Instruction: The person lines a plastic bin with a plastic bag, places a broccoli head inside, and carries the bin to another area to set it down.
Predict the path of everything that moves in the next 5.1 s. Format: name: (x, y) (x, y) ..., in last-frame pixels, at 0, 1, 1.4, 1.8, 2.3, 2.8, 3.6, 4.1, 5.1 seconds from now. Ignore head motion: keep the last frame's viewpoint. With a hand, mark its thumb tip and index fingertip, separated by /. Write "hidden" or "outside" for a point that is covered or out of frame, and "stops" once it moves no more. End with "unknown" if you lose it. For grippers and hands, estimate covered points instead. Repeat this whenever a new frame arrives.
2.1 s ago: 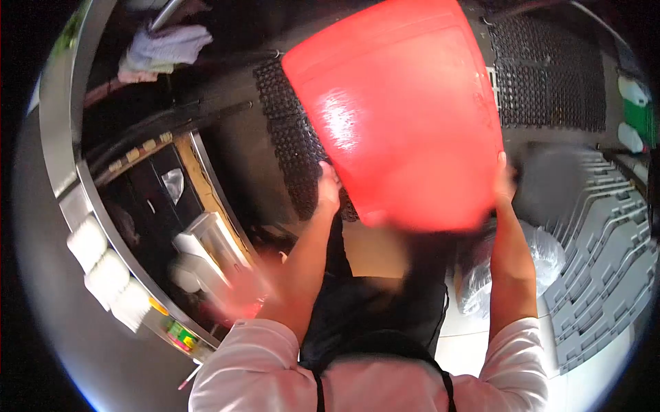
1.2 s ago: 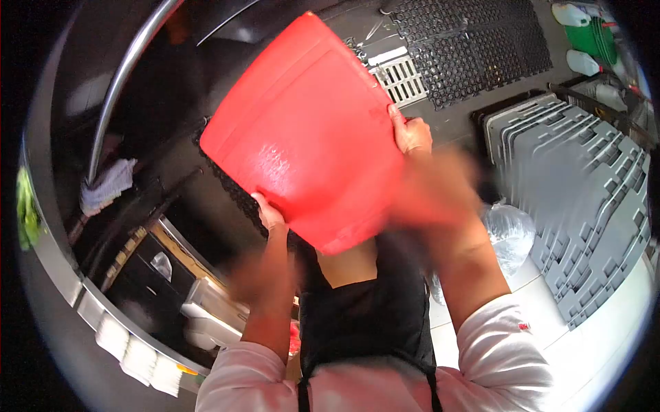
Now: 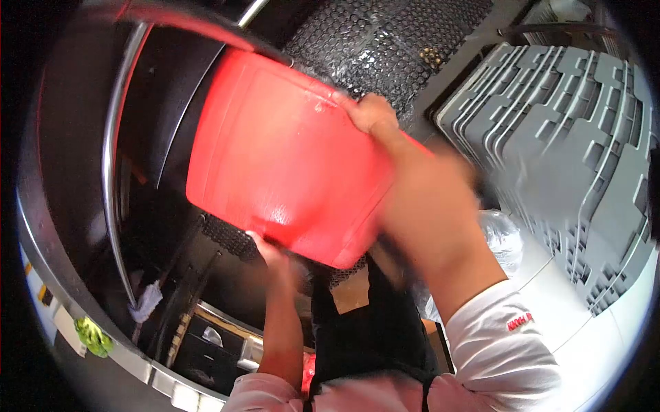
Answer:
red plastic bin: (294, 157) (309, 147) (315, 143) (312, 138) (314, 137) (314, 138) (301, 162) (270, 232) (245, 279)
left hand: (245, 233)/(261, 217) (316, 116)/(265, 102) (324, 88)/(271, 74) (320, 90)/(270, 73) (323, 89)/(273, 73) (323, 93)/(271, 71) (320, 108)/(273, 89) (305, 358)/(307, 356) (312, 363)/(314, 358)
right hand: (337, 97)/(367, 109) (339, 90)/(367, 107) (353, 82)/(365, 108) (355, 81)/(364, 107) (354, 79)/(366, 106) (354, 80)/(365, 106) (335, 102)/(361, 108) (285, 239)/(312, 211) (316, 318)/(319, 307)

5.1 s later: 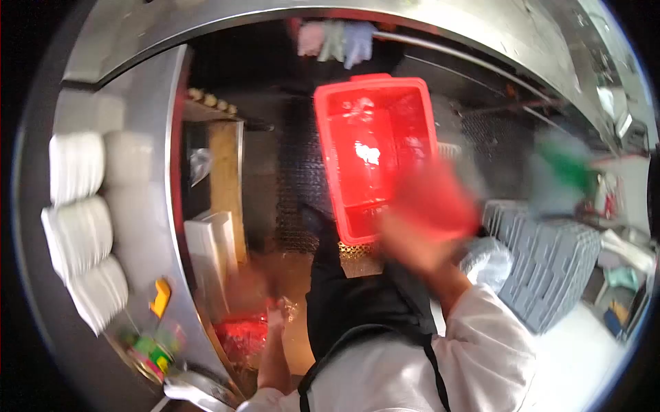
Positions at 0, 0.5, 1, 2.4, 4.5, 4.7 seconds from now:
red plastic bin: (377, 157) (395, 203) stops
white roll of plastic bags: (196, 397) (196, 397) (193, 395) (354, 353) hidden (318, 293)
left hand: (279, 300)/(280, 296) (301, 335)/(304, 335) (197, 404)/(200, 407) (348, 390)/(351, 347) unknown
right hand: (398, 234)/(407, 227) (454, 201)/(457, 201) (470, 219)/(476, 217) (368, 386)/(384, 373) unknown

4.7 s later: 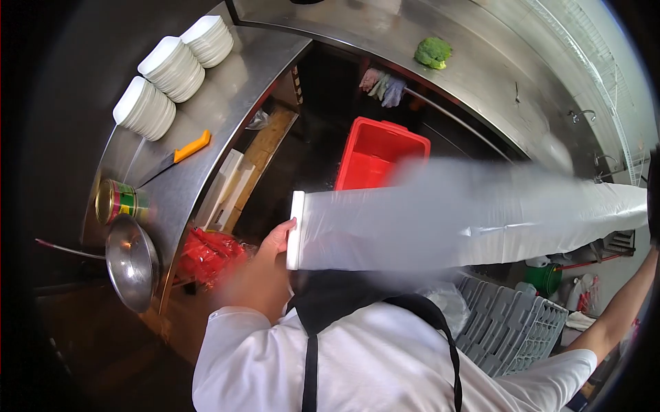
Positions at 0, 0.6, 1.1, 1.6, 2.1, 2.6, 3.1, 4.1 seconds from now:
white roll of plastic bags: (296, 230) (264, 164) (220, 220) (147, 253) (131, 250) stops
clear plastic bag: (480, 221) (449, 172) (422, 190) (537, 184) (506, 259) (460, 224) (477, 208) (443, 214)
left hand: (295, 217)/(308, 221) (330, 195)/(321, 193) (252, 215)/(247, 219) (126, 246)/(139, 225) (110, 202)/(109, 191) (315, 204)/(311, 179) (380, 212)/(386, 187) (413, 190)/(411, 184)

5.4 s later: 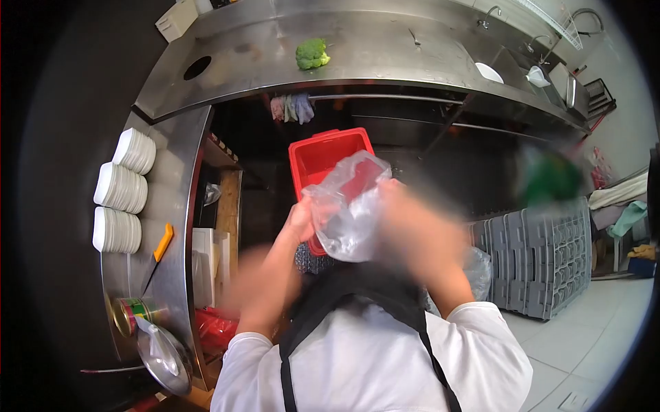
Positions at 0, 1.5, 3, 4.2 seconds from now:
clear plastic bag: (349, 206) (402, 195) (366, 179) (329, 186)
left hand: (311, 192)/(331, 197) (306, 184)/(307, 173) (215, 71)/(230, 68) (311, 243)/(310, 227)
right hand: (387, 184)/(385, 182) (518, 169)/(516, 168) (564, 192)/(570, 181) (299, 283)/(291, 266)

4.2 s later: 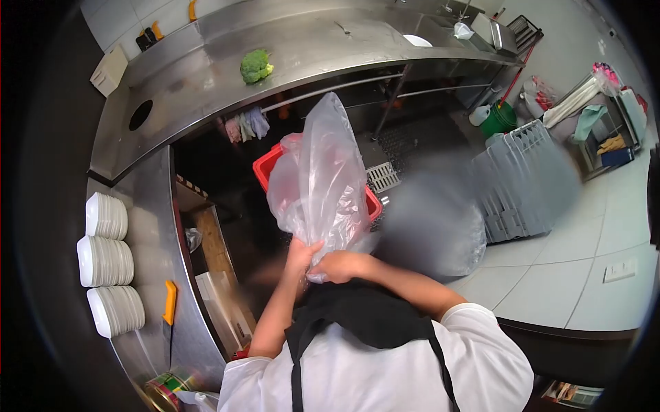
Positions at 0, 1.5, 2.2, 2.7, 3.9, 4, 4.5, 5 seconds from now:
clear plastic bag: (320, 180) (311, 180) (325, 178) (305, 173) (315, 164) (315, 163) (310, 157) (306, 172)
left hand: (321, 240)/(312, 226) (311, 217)/(326, 215) (283, 194)/(287, 214) (264, 184)/(260, 180) (298, 173)/(295, 167) (291, 177)/(283, 170) (300, 181)/(284, 173) (299, 192)/(282, 182)
right hand: (327, 282)/(311, 269) (383, 198)/(390, 193) (348, 203)/(347, 196) (390, 177)/(388, 183) (348, 174)/(353, 167) (355, 169)/(362, 163) (337, 158)/(352, 147) (246, 62)/(259, 44)

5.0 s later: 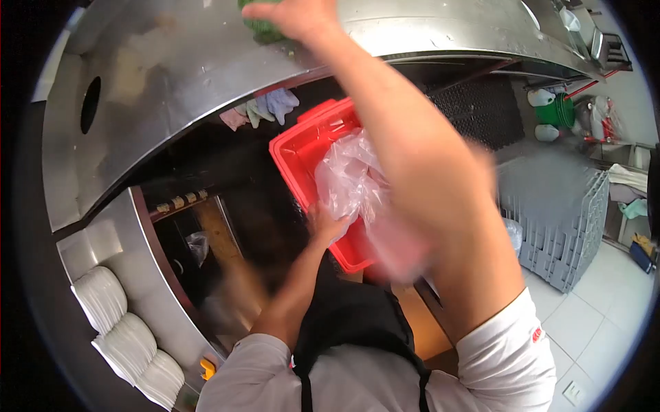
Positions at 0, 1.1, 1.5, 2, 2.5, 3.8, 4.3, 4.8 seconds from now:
red plastic bin: (335, 183) (335, 183) (335, 183) (350, 180) (347, 177) (363, 280) (372, 309) (373, 340)
clear plastic bag: (356, 185) (377, 190) (374, 181) (376, 182) (368, 181) (362, 310) (380, 337) (369, 366)
green broccoli head: (266, 19) (391, 193) (399, 176) (399, 176) hidden hidden hidden hidden
left hand: (344, 218)/(319, 197) (334, 204)/(345, 205) (330, 194)/(339, 193) (368, 201)/(357, 190) (310, 310)/(302, 306) (375, 395)/(378, 395) (369, 407)/(369, 405) (367, 411)/(368, 410)
right hand: (251, 6)/outside (364, 201)/(383, 189) (367, 209)/(368, 203) (413, 244)/(411, 248) (395, 236)/(394, 235) (381, 331)/(376, 328) (391, 346)/(384, 345) (362, 374)/(358, 374)

